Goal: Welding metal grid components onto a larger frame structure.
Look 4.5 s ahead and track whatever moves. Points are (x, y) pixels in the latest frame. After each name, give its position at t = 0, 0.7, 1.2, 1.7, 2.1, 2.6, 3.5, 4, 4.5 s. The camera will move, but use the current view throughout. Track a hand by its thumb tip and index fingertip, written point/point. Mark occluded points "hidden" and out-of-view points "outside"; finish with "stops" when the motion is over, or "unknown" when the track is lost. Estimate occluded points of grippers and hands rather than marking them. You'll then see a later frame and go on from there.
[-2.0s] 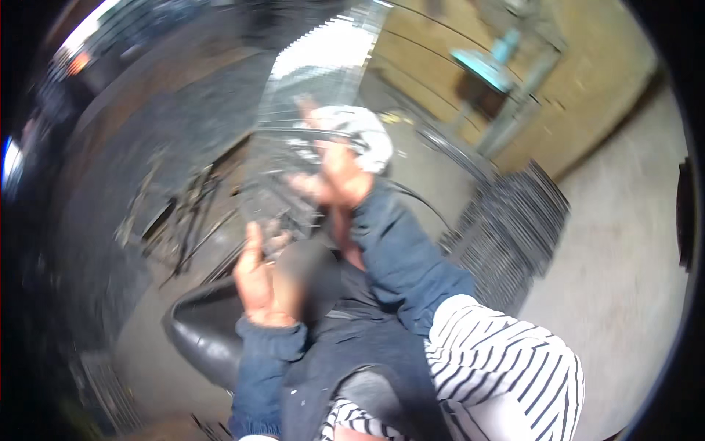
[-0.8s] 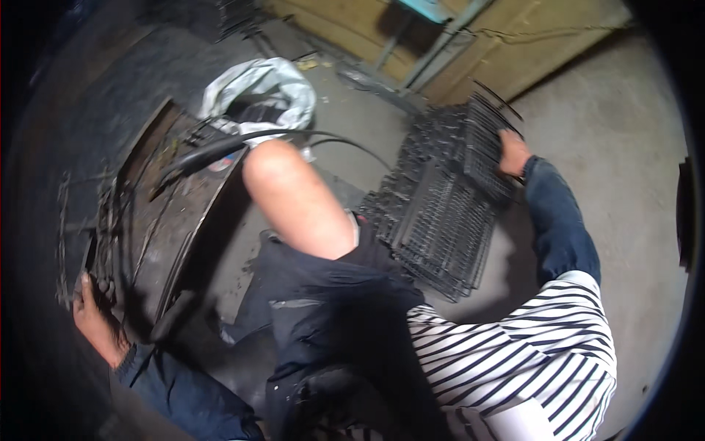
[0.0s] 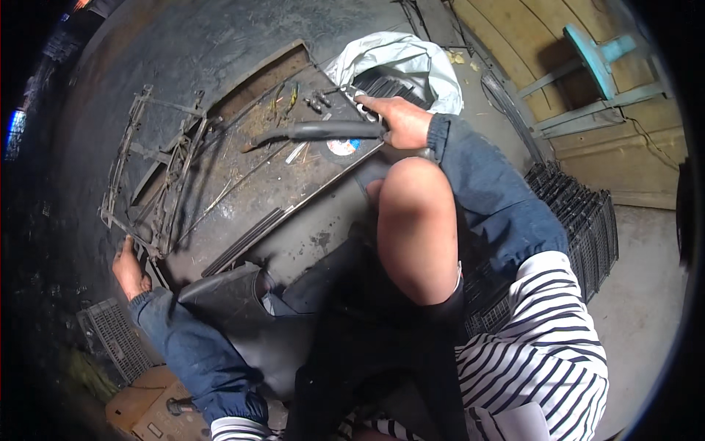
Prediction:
metal frame welding jig: (152, 171) (138, 164) (124, 176) (141, 173) (153, 173) (156, 174) (142, 185) (141, 179) (147, 173)
black welding torch: (325, 131) (512, 152) (423, 127) (369, 118) (379, 120) (333, 113) (215, 212) stops
narrow metal strip: hidden hidden hidden hidden hidden hidden (217, 262) (210, 260) (152, 106)
left hand: (129, 235)/(134, 238) (104, 242)/(110, 240) (108, 276)/(112, 273) (119, 262)/(120, 261) (125, 250)/(131, 252) (133, 224)/(138, 232) (131, 219)/(132, 224) (132, 214)/(133, 217) (134, 216)/(135, 216)
right hand: (387, 130)/(360, 101) (513, 150)/(510, 131) (375, 140)/(367, 133) (356, 135)/(356, 123) (399, 131)/(385, 116) (411, 118)/(399, 87) (279, 218)/(266, 216) (266, 211)/(257, 206) (195, 98)/(190, 85)

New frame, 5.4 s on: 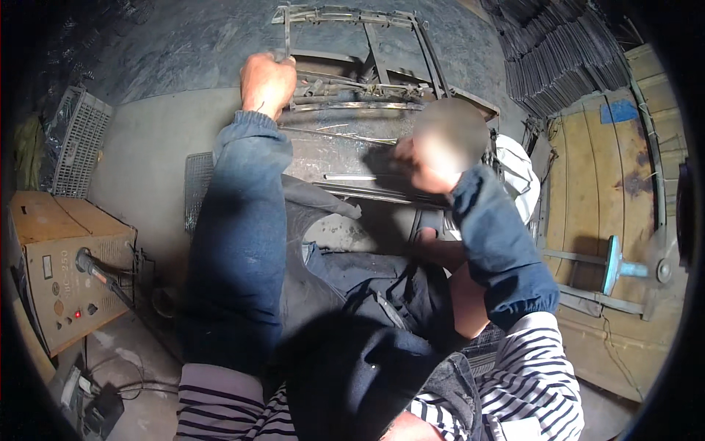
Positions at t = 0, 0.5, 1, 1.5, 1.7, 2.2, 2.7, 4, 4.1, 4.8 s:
metal frame welding jig: (355, 57) (345, 63) (346, 59) (354, 60) (353, 59) (352, 59) (346, 59) (342, 56) stops
narrow metal strip: (363, 178) (381, 71) (395, 39) (394, 54) stops
narrow metal strip: hidden hidden hidden (344, 188) (350, 190) (359, 183) (364, 57) (374, 64) (373, 66) (366, 69)
left hand: (283, 61)/(273, 62) (286, 67)/(277, 75) (290, 65)/(287, 72) (293, 63)/(281, 70) (293, 63)/(282, 68) (292, 63)/(277, 68) (291, 68)/(281, 72) stops
right hand: (400, 163)/(396, 157) (411, 123)/(408, 98) (395, 57)/(394, 49) (379, 177)/(376, 171) (380, 192)/(371, 183) (393, 196)/(380, 178) (398, 104)/(381, 72) (362, 46)/(361, 36) (362, 45)/(361, 35) (354, 46)/(356, 33)

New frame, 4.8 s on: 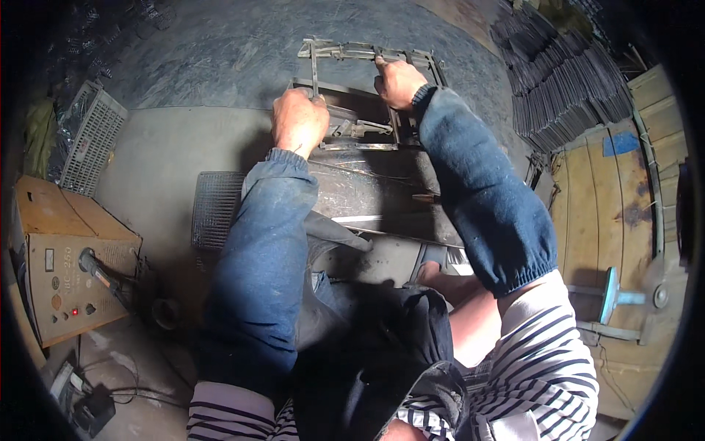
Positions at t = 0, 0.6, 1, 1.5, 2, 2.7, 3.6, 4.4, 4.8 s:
metal frame welding jig: (363, 94) (379, 94) (378, 97) (367, 94) (370, 94) (370, 94) (373, 92) (378, 100) (375, 95)
narrow metal strip: (355, 219) (362, 217) (409, 168) (357, 57) (352, 53) (357, 46) (348, 70) (356, 86) (348, 89)
left hand: (319, 99)/(310, 101) (326, 91)/(312, 96) (325, 101)/(315, 106) (327, 104)/(319, 110) (332, 104)/(324, 110) (330, 104)/(323, 111) (329, 104)/(322, 110) (332, 105)/(323, 108) (305, 85)/(292, 97)
right hand: (379, 81)/(380, 68) (396, 209)/(390, 201) (424, 197)/(427, 183) (381, 81)/(377, 67) (373, 79)/(370, 64) (395, 58)/(376, 52) (355, 92)/(355, 81) (350, 98)/(352, 85) (382, 95)/(391, 66)

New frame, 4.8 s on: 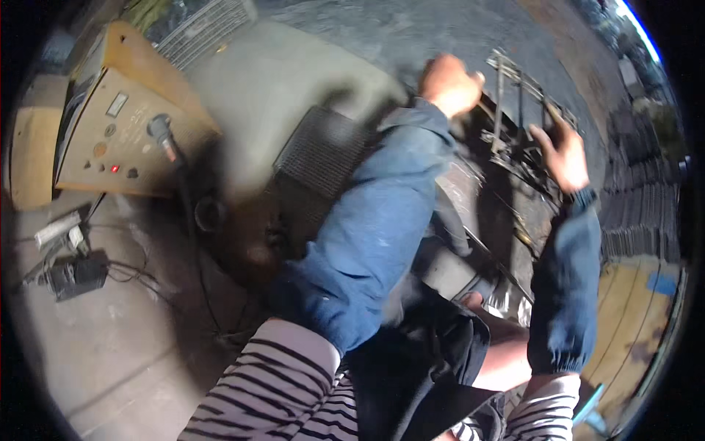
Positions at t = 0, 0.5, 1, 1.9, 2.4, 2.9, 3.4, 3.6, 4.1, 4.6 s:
metal frame welding jig: (529, 123) (529, 123) (529, 123) (529, 123) (532, 145) stops
black welding torch: (527, 237) (537, 260) (539, 257) (585, 281) (585, 281) (568, 284) (596, 301) stops
shiny wire mesh panel: (322, 151) (315, 160) (289, 166) (572, 149) (581, 164) (568, 166) stops
left hand: (477, 86)/(457, 89) (326, 192)/(312, 200) (279, 202)/(269, 200) (485, 107)/(468, 116) (513, 130)/(505, 100) (523, 173)/(537, 160) stops
right hand: (536, 134)/(549, 113) (536, 272)/(541, 259) (538, 267)/(547, 252) (585, 184)/(588, 173) (578, 227)/(586, 216) (538, 286)/(548, 271) (550, 290)/(560, 277) (552, 281)/(557, 270) stops

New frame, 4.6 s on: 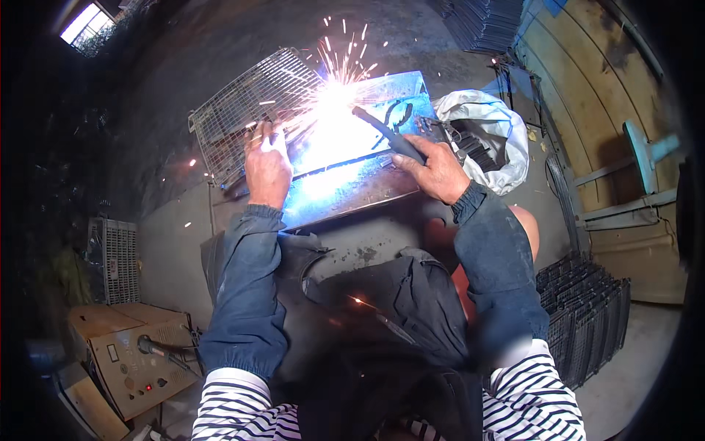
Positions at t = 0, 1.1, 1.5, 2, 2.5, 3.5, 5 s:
black welding torch: (391, 138) (354, 159) (350, 156) (341, 169) (338, 175) (333, 192) (334, 181)
left hand: (280, 146)/(276, 122) (283, 148)/(280, 125) (287, 144)/(280, 119) (270, 156)/(262, 132) (275, 158)/(269, 132) (250, 180)/(242, 159) (280, 174)/(268, 157)
right hand: (398, 159)/(403, 141) (372, 183)/(374, 154) (375, 180)/(377, 151) (362, 188)/(366, 158) (355, 190)/(358, 162) (361, 206)/(362, 172) (363, 187)/(361, 158)

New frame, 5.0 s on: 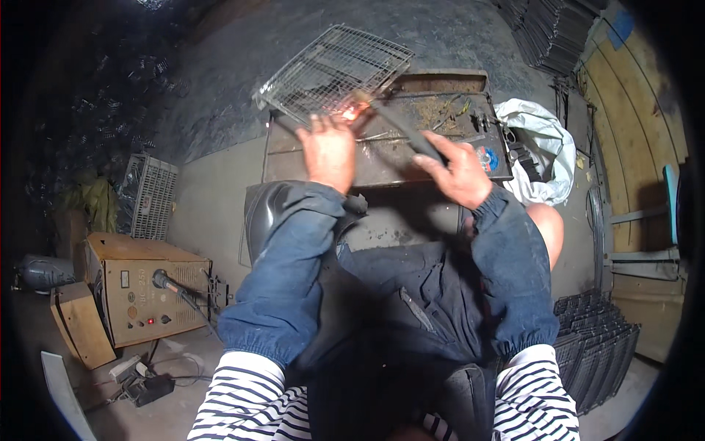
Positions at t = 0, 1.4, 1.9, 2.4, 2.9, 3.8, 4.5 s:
metal frame welding jig: (334, 84) (353, 77) (356, 76) (353, 76) (352, 77) stops
black welding torch: (408, 132) (445, 119) (443, 117) (423, 119) (421, 119) (407, 135) (422, 125)
shiny wire mesh panel: (334, 75) (355, 67) (358, 66) (354, 67) (353, 67) (352, 64) (348, 65)
left hand: (344, 135)/(335, 117) (394, 109)/(388, 74) (385, 101)/(377, 70) (357, 101)/(354, 82) (359, 106)/(356, 96) (342, 120)/(338, 104) (362, 116)/(355, 98)
right hand: (422, 159)/(424, 134) (448, 139)/(454, 125) (447, 141)/(454, 123) (429, 141)/(436, 126) (428, 140)/(434, 126) (411, 155)/(415, 139) (429, 147)/(434, 127)

